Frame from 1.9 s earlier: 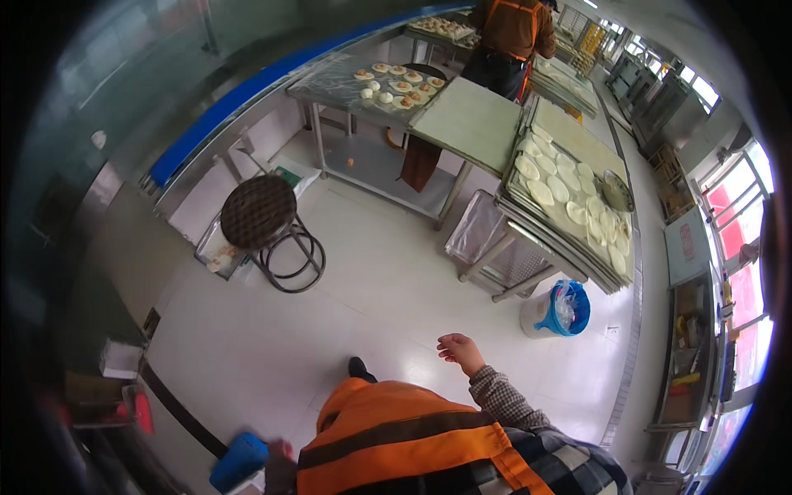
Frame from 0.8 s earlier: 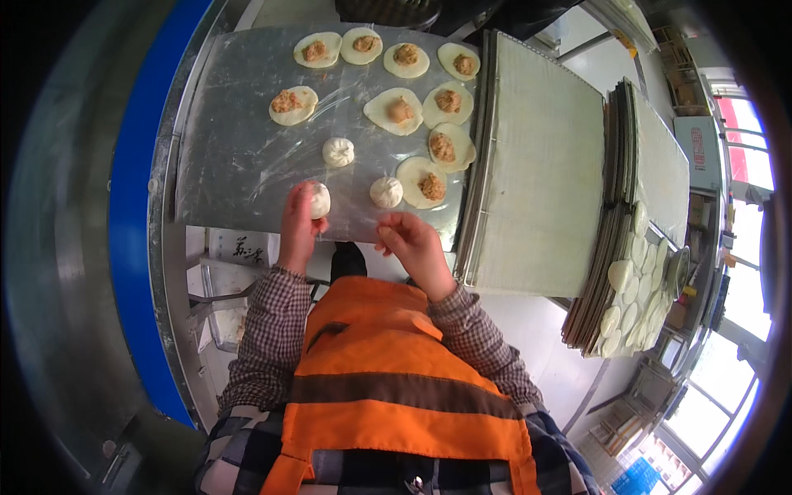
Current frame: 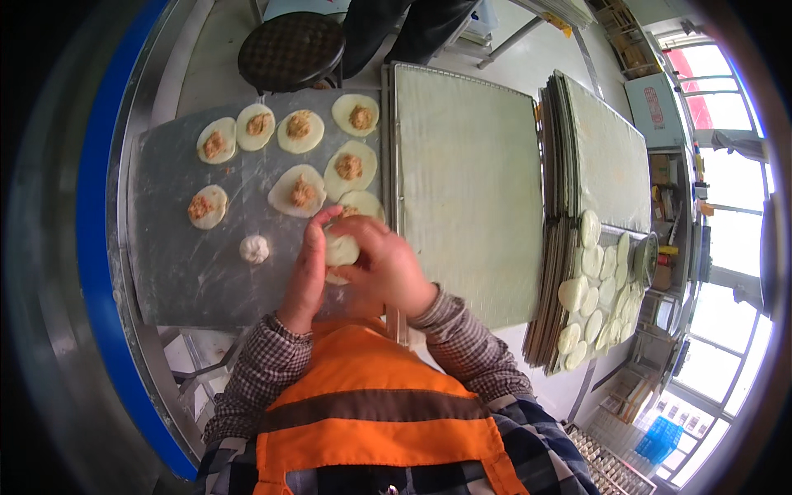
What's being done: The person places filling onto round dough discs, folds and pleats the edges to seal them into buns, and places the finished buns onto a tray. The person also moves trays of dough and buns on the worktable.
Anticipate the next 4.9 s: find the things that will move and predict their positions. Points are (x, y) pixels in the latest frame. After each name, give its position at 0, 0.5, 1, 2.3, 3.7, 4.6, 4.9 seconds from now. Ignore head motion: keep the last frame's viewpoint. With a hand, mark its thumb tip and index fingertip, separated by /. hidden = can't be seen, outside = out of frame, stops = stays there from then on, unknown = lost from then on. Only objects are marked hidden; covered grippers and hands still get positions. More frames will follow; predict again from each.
pleated white bun: (340, 247) (416, 83) (422, 75) stops
pleated white bun: (304, 276) (304, 276) (304, 276) (487, 100) (464, 89) stops
pleated white bun: (254, 250) (254, 250) (254, 250) (392, 121) (494, 99) stops
dough wrapper with filling: (208, 207) (208, 207) (208, 207) (208, 207) (211, 209) (232, 243) (258, 248)
left hand: (302, 228)/(326, 216) (301, 248)/(298, 229) (415, 228)/(420, 201) (396, 141)/(391, 110) (210, 215)/(196, 206) (242, 235)/(244, 214) (271, 240)/(276, 219)
right hand: (337, 266)/(338, 222) (411, 96)/(417, 74) (413, 85)/(422, 64) (479, 103)/(486, 94) (389, 173)/(386, 158) (244, 221)/(248, 214) (278, 230)/(282, 221)

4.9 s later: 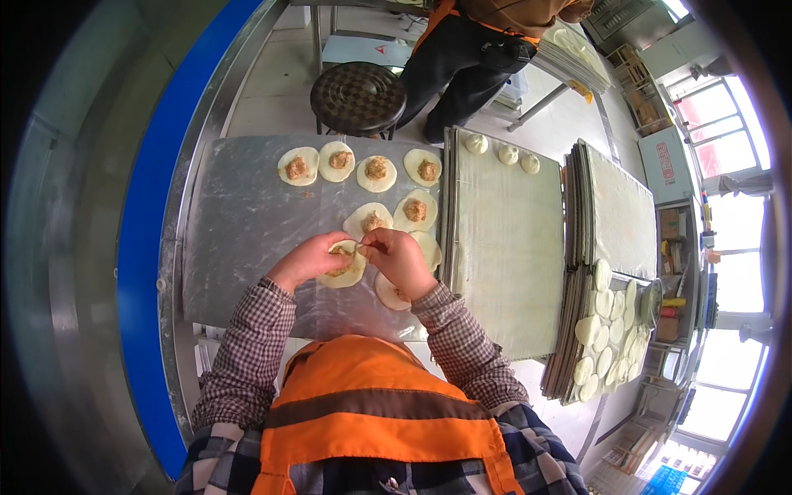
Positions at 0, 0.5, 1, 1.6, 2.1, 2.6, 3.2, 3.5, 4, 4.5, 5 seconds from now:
dough wrapper with filling: (342, 264) (360, 262) (363, 254) (383, 267) (371, 271) (347, 269) (354, 278) (366, 275) (383, 260) (397, 265) (411, 266)
left hand: (350, 260)/(353, 244) (362, 258)/(367, 242) (361, 247)/(367, 231) (385, 266)/(391, 256) (381, 271)/(384, 259) (363, 271)/(363, 257) (361, 274)/(367, 264) (365, 260)/(375, 252) (367, 230)/(387, 251) (392, 236)/(403, 249) (420, 250)/(416, 256)
right hand: (361, 251)/(364, 244) (379, 254)/(377, 248) (389, 263)/(387, 253) (399, 268)/(400, 260) (397, 267)/(397, 262) (375, 260)/(375, 254) (370, 276)/(367, 268) (381, 274)/(381, 267) (399, 265)/(401, 253) (407, 274)/(410, 263) (423, 274)/(426, 266)

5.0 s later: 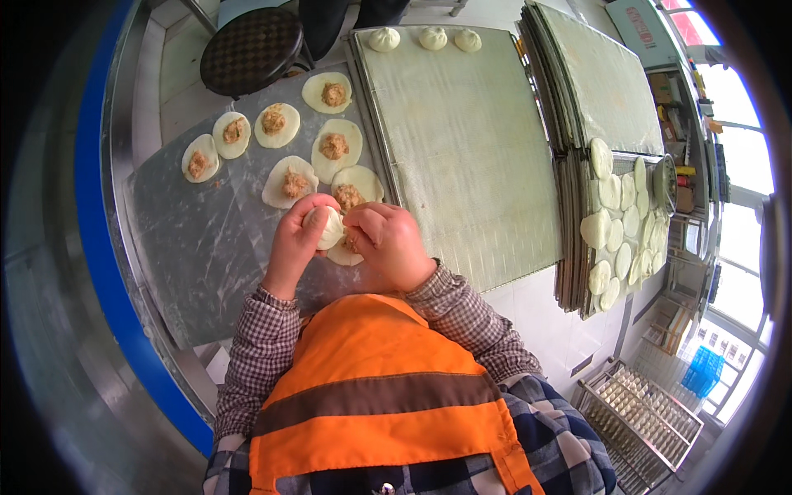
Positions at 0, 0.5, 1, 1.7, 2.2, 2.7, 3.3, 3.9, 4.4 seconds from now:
dough wrapper with filling: (328, 228) (330, 229) (423, 188) (507, 43) stops
dough wrapper with filling: (291, 182) (291, 182) (291, 182) (288, 191) (278, 191) (307, 185) (282, 247) (281, 254) (283, 257)
left hand: (328, 207)/(337, 208) (312, 192)/(338, 207) (408, 145)/(430, 178) (292, 203)/(266, 186) (282, 191)/(266, 173) (311, 192)/(303, 171) (291, 238)/(292, 217) (286, 243)/(298, 222) (283, 249)/(298, 232)
right hand: (350, 229)/(350, 218) (345, 241)/(346, 224) (430, 209)/(434, 174) (503, 49)/(509, 25) (451, 170)/(455, 152) (350, 214)/(351, 199) (294, 224)/(292, 215) (300, 235)/(300, 225) (297, 247)/(297, 235)

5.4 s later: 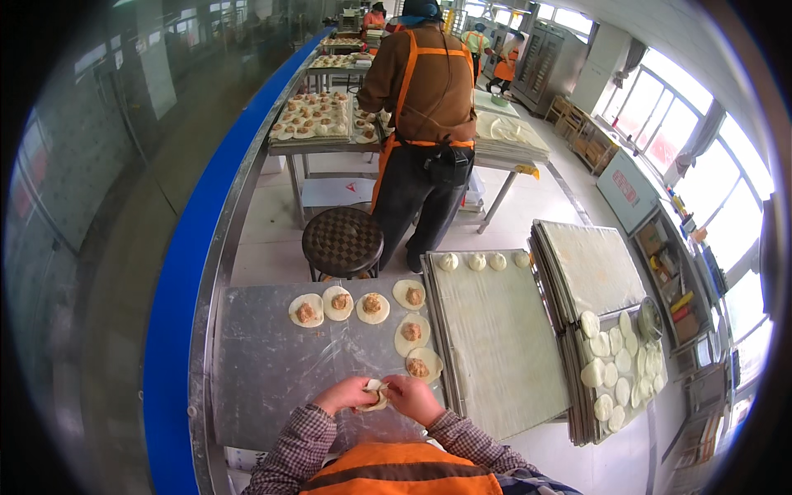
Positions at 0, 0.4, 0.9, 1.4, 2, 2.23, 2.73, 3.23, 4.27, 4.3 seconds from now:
dough wrapper with filling: (371, 395) (372, 396) (375, 394) (375, 390) (382, 389) (381, 381) (391, 386) (396, 388) stops
left hand: (380, 396)/(382, 391) (374, 395)/(378, 393) (376, 389)/(381, 387) (376, 390)/(380, 381) (377, 378)/(389, 378) (365, 365)/(382, 377) (378, 363)/(393, 378) (386, 362)/(397, 378) (386, 361)/(401, 384) (390, 361)/(404, 385)
right hand: (386, 391)/(387, 384) (382, 393)/(381, 386) (388, 392)/(388, 389) (389, 391)/(390, 387) (391, 389)/(391, 383) (393, 385)/(396, 379) (401, 387)/(402, 381) (404, 391)/(405, 384) (406, 400)/(406, 386) (409, 402)/(409, 388)

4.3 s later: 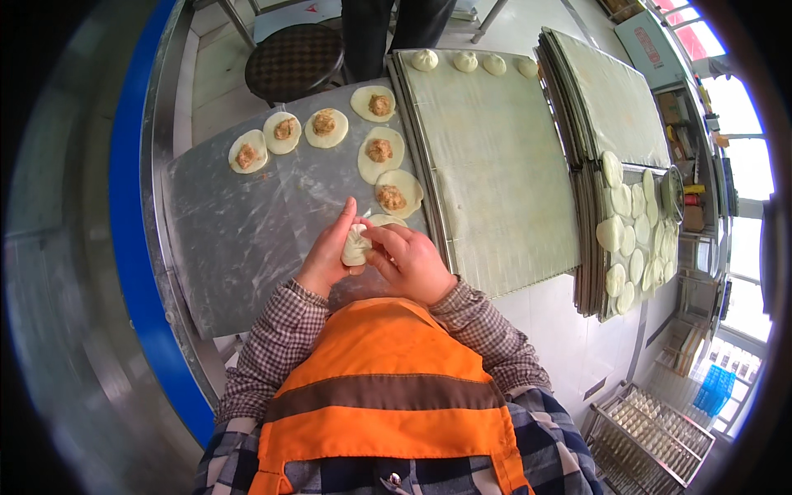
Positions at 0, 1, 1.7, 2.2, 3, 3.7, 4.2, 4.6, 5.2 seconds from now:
dough wrapper with filling: (356, 245) (433, 91) stops
dough wrapper with filling: (380, 152) (368, 166) (360, 173) (323, 209) (326, 225) (338, 213) (346, 221) (343, 226) (341, 220)
left hand: (345, 198)/(369, 228) (368, 165)/(349, 157) (360, 163)/(356, 150) (328, 201)/(330, 181) (332, 218)/(341, 200) (336, 211)/(343, 193) (347, 223)/(356, 197) (346, 229)/(356, 207) (346, 211)/(358, 209)
right hand: (372, 256)/(369, 237) (430, 104)/(433, 79) (399, 142)/(399, 133) (339, 189)/(342, 180) (339, 210)/(331, 192) (358, 198)/(358, 190) (354, 207)/(353, 197) stops

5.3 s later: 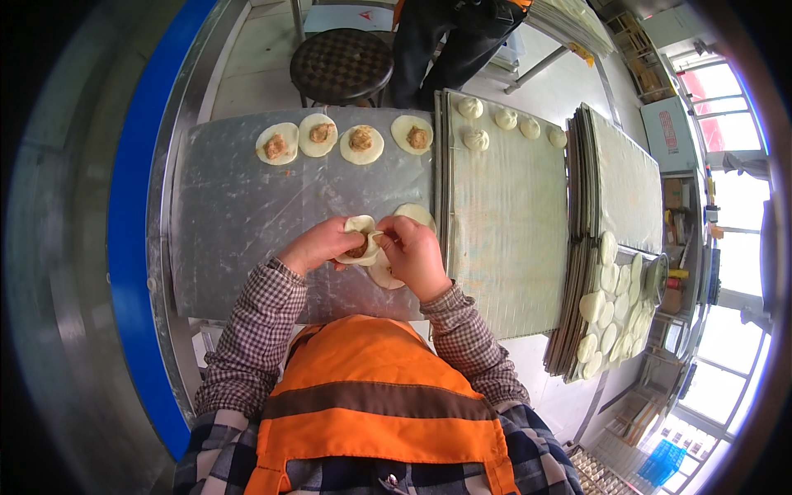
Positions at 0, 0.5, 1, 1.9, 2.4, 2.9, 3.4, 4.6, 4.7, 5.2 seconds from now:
dough wrapper with filling: (359, 240) (355, 256) (354, 250) (351, 248) (352, 253) (357, 256) (350, 257) (412, 264) (435, 263) (505, 153)
left hand: (366, 237)/(376, 239) (360, 247)/(369, 246) (354, 246)/(367, 234) (338, 215)/(352, 243) (336, 217)/(362, 234) (351, 228)/(366, 235) (353, 224)/(363, 239) (408, 221)/(426, 245) (427, 214)/(446, 234) (396, 236)/(383, 213)
right hand: (379, 237)/(381, 227) (371, 250)/(370, 240) (372, 253)/(371, 244) (366, 255)/(368, 242) (366, 255)/(368, 246) (372, 258)/(373, 247) (369, 264)/(370, 254) (414, 282)/(429, 249) (432, 275)/(447, 240) (500, 161)/(511, 140)

